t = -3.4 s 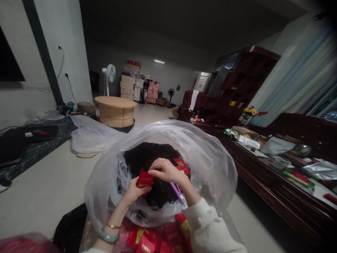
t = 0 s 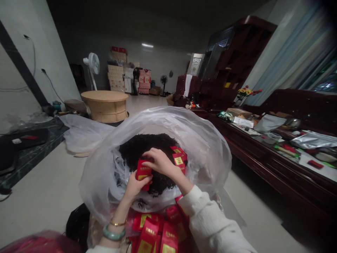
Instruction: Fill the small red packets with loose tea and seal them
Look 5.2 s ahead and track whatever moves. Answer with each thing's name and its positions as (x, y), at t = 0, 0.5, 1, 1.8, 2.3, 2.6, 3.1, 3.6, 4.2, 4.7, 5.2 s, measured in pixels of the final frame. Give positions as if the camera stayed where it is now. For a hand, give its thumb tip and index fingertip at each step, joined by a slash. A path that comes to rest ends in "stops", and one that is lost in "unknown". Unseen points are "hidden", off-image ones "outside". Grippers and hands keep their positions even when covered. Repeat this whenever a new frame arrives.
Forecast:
red tea packet with gold label: (144, 174) (149, 180) (149, 192) (148, 187) (150, 192) (149, 193) (150, 194) (149, 192) (148, 192) stops
purple handheld heat sealer: (174, 174) (174, 174) (174, 174) (171, 166) (159, 175) (156, 177) (156, 176) (157, 174) (158, 172) (155, 174) (155, 174)
left hand: (152, 176)/(147, 172) (155, 186)/(151, 177) (155, 181)/(154, 177) (156, 182)/(153, 178) (157, 185)/(156, 181) (156, 187)/(156, 184) (158, 188)/(157, 184) (151, 176)/(155, 181) (143, 172)/(157, 181) (143, 173)/(156, 183) (144, 174)/(155, 181)
right hand: (141, 166)/(143, 159) (139, 163)/(148, 166) (137, 172)/(147, 175) (170, 170)/(170, 166) (160, 183)/(158, 174) (158, 181)/(156, 176) (159, 179)/(157, 176) (159, 177)/(156, 175) (160, 177)/(158, 171) (157, 177)/(154, 174) (156, 178)/(154, 175)

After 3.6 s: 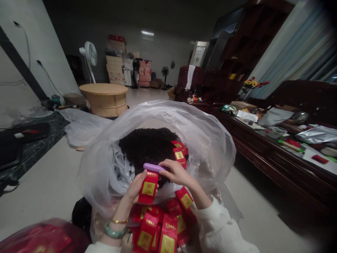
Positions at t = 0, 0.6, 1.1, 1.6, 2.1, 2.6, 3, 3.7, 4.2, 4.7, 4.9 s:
red tea packet with gold label: (148, 187) (148, 187) (148, 188) (148, 189) (148, 187) (150, 189) (151, 195) (156, 203) (160, 218) stops
purple handheld heat sealer: (156, 169) (158, 167) (155, 169) (155, 169) (166, 154) (166, 153) (170, 163) stops
red tea packet with gold label: (180, 157) (180, 157) (180, 157) (180, 157) (180, 157) (180, 157) (180, 157) (180, 157) (177, 158) (151, 169) (149, 177)
left hand: (151, 171)/(155, 175) (143, 167)/(157, 176) (143, 168)/(156, 177) (144, 169)/(155, 176) (147, 169)/(155, 174) (147, 169)/(159, 180) (148, 169)/(159, 178) (147, 169)/(155, 174) (145, 168)/(149, 170) (139, 166)/(148, 163) (148, 174)/(151, 168)
right hand: (159, 172)/(156, 169) (160, 172)/(158, 166) (156, 172)/(154, 169) (156, 172)/(154, 170) (166, 157)/(167, 152) (156, 160)/(157, 162) (147, 170)/(154, 176) (152, 169)/(158, 177) (181, 158)/(181, 152) (156, 166)/(153, 167) (152, 171)/(149, 170)

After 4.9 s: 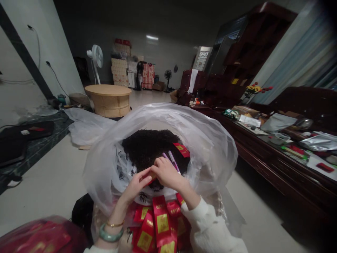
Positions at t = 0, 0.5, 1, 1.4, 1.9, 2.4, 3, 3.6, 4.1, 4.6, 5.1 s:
red tea packet with gold label: (152, 176) (149, 168) (148, 168) (149, 169) (146, 171) (147, 174) (148, 179) (144, 179) (133, 175) stops
left hand: (150, 174)/(153, 169) (147, 170)/(149, 167) (145, 169)/(147, 166) (146, 170)/(148, 167) (137, 165)/(145, 165) (136, 165)/(146, 166) (146, 183)/(145, 166) (139, 184)/(143, 171) (137, 177)/(131, 167) stops
right hand: (155, 172)/(151, 170) (159, 163)/(157, 154) (159, 163)/(156, 157) (157, 162)/(160, 160) (153, 170)/(151, 169) (152, 171)/(145, 174) (151, 174)/(141, 182) (145, 177)/(142, 188) (139, 164)/(146, 147) (136, 163)/(139, 149) (134, 159)/(135, 153)

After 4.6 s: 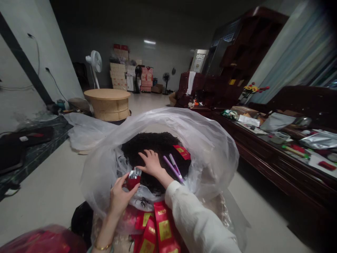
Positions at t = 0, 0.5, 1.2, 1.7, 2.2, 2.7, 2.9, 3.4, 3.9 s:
red tea packet with gold label: (134, 180) (133, 181) (135, 179) (138, 175) (140, 175) (140, 173) (143, 171) (147, 165) (144, 165)
left hand: (137, 182)/(130, 173) (136, 182)/(130, 173) (138, 180)/(131, 173) (141, 177)/(135, 168) (144, 176)/(137, 168) (145, 175)/(138, 166) (147, 174)/(141, 164) (149, 169)/(144, 161) (147, 167)/(141, 159)
right hand: (137, 167)/(139, 153) (134, 163)/(135, 158) (155, 145)/(152, 145) (158, 149)/(154, 147) (160, 151)/(156, 150) (158, 151)/(158, 152) (159, 146)/(159, 147) (159, 141)/(152, 142) (149, 157)/(145, 155)

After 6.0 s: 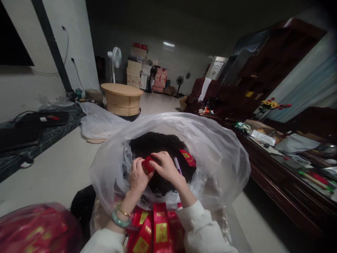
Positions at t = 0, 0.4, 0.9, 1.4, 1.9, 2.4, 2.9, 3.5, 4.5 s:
red tea packet with gold label: (149, 165) (147, 166) (140, 166) (141, 167) (141, 166) (142, 166) (144, 167) (149, 162) (149, 165)
left hand: (149, 169)/(144, 160) (150, 168)/(144, 162) (145, 167)/(135, 161) (145, 168)/(136, 161) (146, 168)/(137, 161) (145, 167)/(137, 161) (148, 167)/(140, 161) (151, 165)/(145, 160) (151, 167)/(145, 159)
right hand: (151, 162)/(150, 155) (149, 163)/(149, 166) (131, 153)/(134, 141) (135, 158)/(132, 151) (137, 156)/(133, 153) (141, 154)/(138, 153) (162, 146)/(159, 146) (161, 137)/(155, 142) (148, 167)/(147, 165)

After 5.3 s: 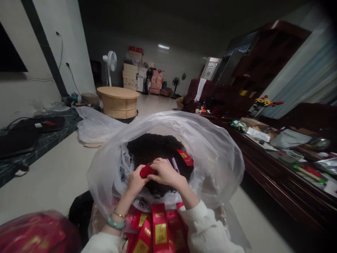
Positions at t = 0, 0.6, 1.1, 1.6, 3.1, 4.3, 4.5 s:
red tea packet with gold label: (147, 171) (142, 179) (154, 179) (153, 180) (154, 181) (149, 178) (149, 178)
left hand: (152, 175)/(148, 170) (148, 179)/(148, 173) (159, 184)/(156, 171) (158, 188)/(156, 174) (162, 183)/(158, 177) (156, 177)/(153, 172) (155, 177)/(153, 172)
right hand: (147, 177)/(148, 175) (148, 187)/(145, 184) (155, 162)/(160, 171) (154, 165)/(163, 172) (160, 151)/(158, 162) (172, 169)/(174, 164) (171, 163)/(172, 157)

